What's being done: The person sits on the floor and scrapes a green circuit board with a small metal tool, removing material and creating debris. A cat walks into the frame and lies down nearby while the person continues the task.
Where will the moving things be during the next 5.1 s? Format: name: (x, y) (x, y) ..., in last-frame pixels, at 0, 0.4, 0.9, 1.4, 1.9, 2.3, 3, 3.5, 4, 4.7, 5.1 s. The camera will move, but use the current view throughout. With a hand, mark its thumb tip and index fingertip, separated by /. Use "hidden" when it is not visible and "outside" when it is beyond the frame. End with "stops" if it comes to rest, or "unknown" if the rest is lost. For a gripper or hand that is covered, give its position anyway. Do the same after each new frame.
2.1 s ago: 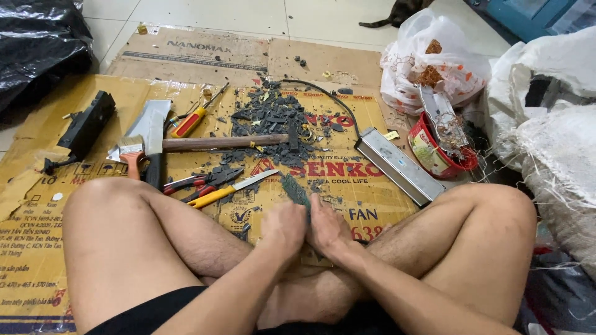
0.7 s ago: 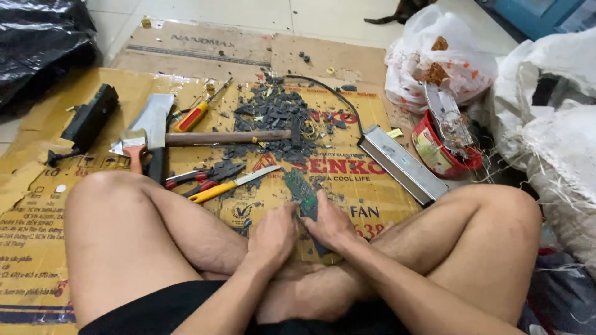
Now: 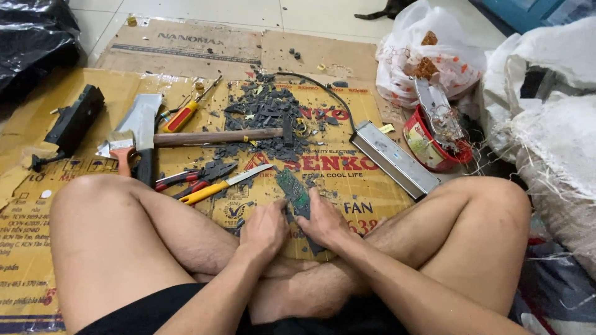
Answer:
small metal scraping tool: (286, 205) (285, 204) (285, 204) (282, 198) (270, 201) (297, 217) hidden hidden hidden hidden (305, 213)
left hand: (279, 212)/(287, 205) (278, 216)/(284, 208) (278, 218)/(283, 207) (280, 210)/(284, 207) (279, 214)/(280, 200) (287, 227)/(296, 225) (296, 232)/(297, 231) (311, 229)/(311, 231) (312, 220)/(307, 225) (297, 234)/(302, 223) (296, 228)/(296, 220)
right hand: (297, 219)/(308, 202) (297, 220)/(309, 201) (298, 218)/(312, 197) (289, 224)/(309, 202) (322, 219)/(304, 197) (315, 216)/(308, 191) (312, 219)/(303, 194) (314, 215)/(306, 193) (311, 214)/(307, 192) (313, 213)/(308, 193) (317, 210)/(308, 188)

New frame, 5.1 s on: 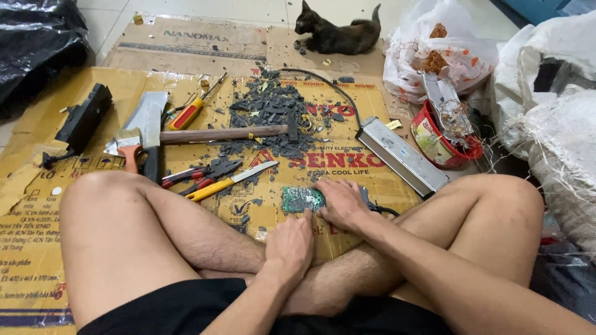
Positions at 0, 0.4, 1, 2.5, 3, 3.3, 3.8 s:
left hand: (301, 226)/(302, 218) (300, 229)/(304, 216) (305, 227)/(309, 213) (291, 224)/(298, 214) (299, 238)/(300, 227) (297, 233)/(295, 224) (300, 232)/(296, 235)
right hand: (322, 208)/(314, 186) (324, 208)/(313, 187) (319, 211)/(315, 189) (319, 191)/(313, 189) (320, 211)/(312, 185) stops

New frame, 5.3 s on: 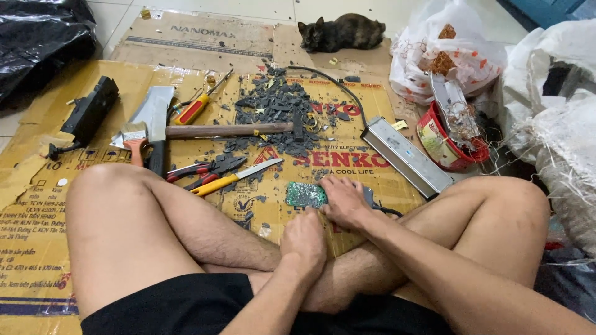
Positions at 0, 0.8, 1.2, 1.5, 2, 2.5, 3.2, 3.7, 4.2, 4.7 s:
green circuit board with gray coating: (320, 195) (320, 194) (319, 196) (326, 198) (327, 199) (326, 196) (324, 191) (310, 192) (310, 194) (309, 188)
small metal scraping tool: hidden (309, 207) (306, 208) (308, 208) (309, 210) (302, 206) (291, 198) (307, 201) (311, 202) (311, 197)
left hand: (308, 227)/(307, 216) (313, 218)/(317, 213) (310, 222)/(305, 212) (310, 221)/(310, 213) (310, 225)/(314, 215) (306, 218)/(315, 213) (299, 211)/(294, 200) (305, 219)/(309, 205) (312, 223)/(314, 211) (313, 215)/(315, 204)

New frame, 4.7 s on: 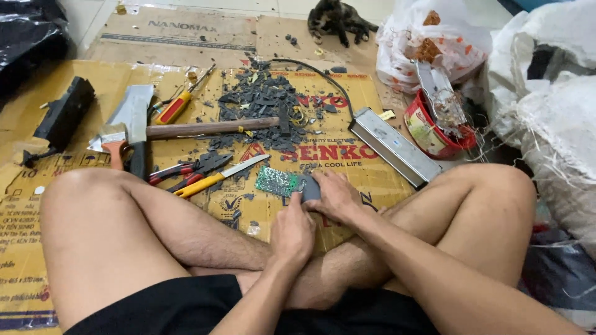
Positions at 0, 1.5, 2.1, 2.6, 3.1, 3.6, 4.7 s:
green circuit board with gray coating: (300, 186) (306, 191) (306, 187) (283, 179) (307, 189) (279, 185) (309, 186)
small metal scraping tool: (302, 195) (302, 200) (310, 189) (309, 196) (307, 204) hidden (317, 194)
left hand: (304, 213)/(306, 202) (304, 214)/(305, 205) (306, 208)/(313, 199) (327, 185)/(320, 187) (300, 221)/(306, 209) (315, 203)/(317, 208) (313, 210)/(320, 199)
right hand: (306, 207)/(313, 178) (312, 208)/(328, 191) (318, 209)/(329, 193) (318, 211)/(326, 194) (325, 184)/(324, 186) (316, 213)/(317, 205) (323, 210)/(334, 196)

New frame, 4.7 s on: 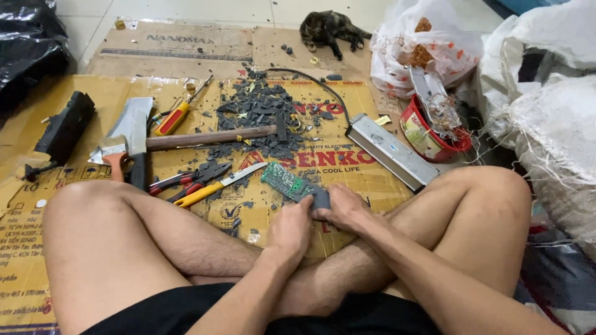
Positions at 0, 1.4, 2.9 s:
green circuit board with gray coating: (304, 190) (301, 184) (295, 207)
small metal scraping tool: (311, 198) hidden (284, 210)
left hand: (307, 214)/(314, 203) (316, 209)/(315, 197) (274, 220)/(279, 210)
right hand: (318, 214)/(328, 199) (315, 214)/(327, 203) (308, 219)/(309, 191)

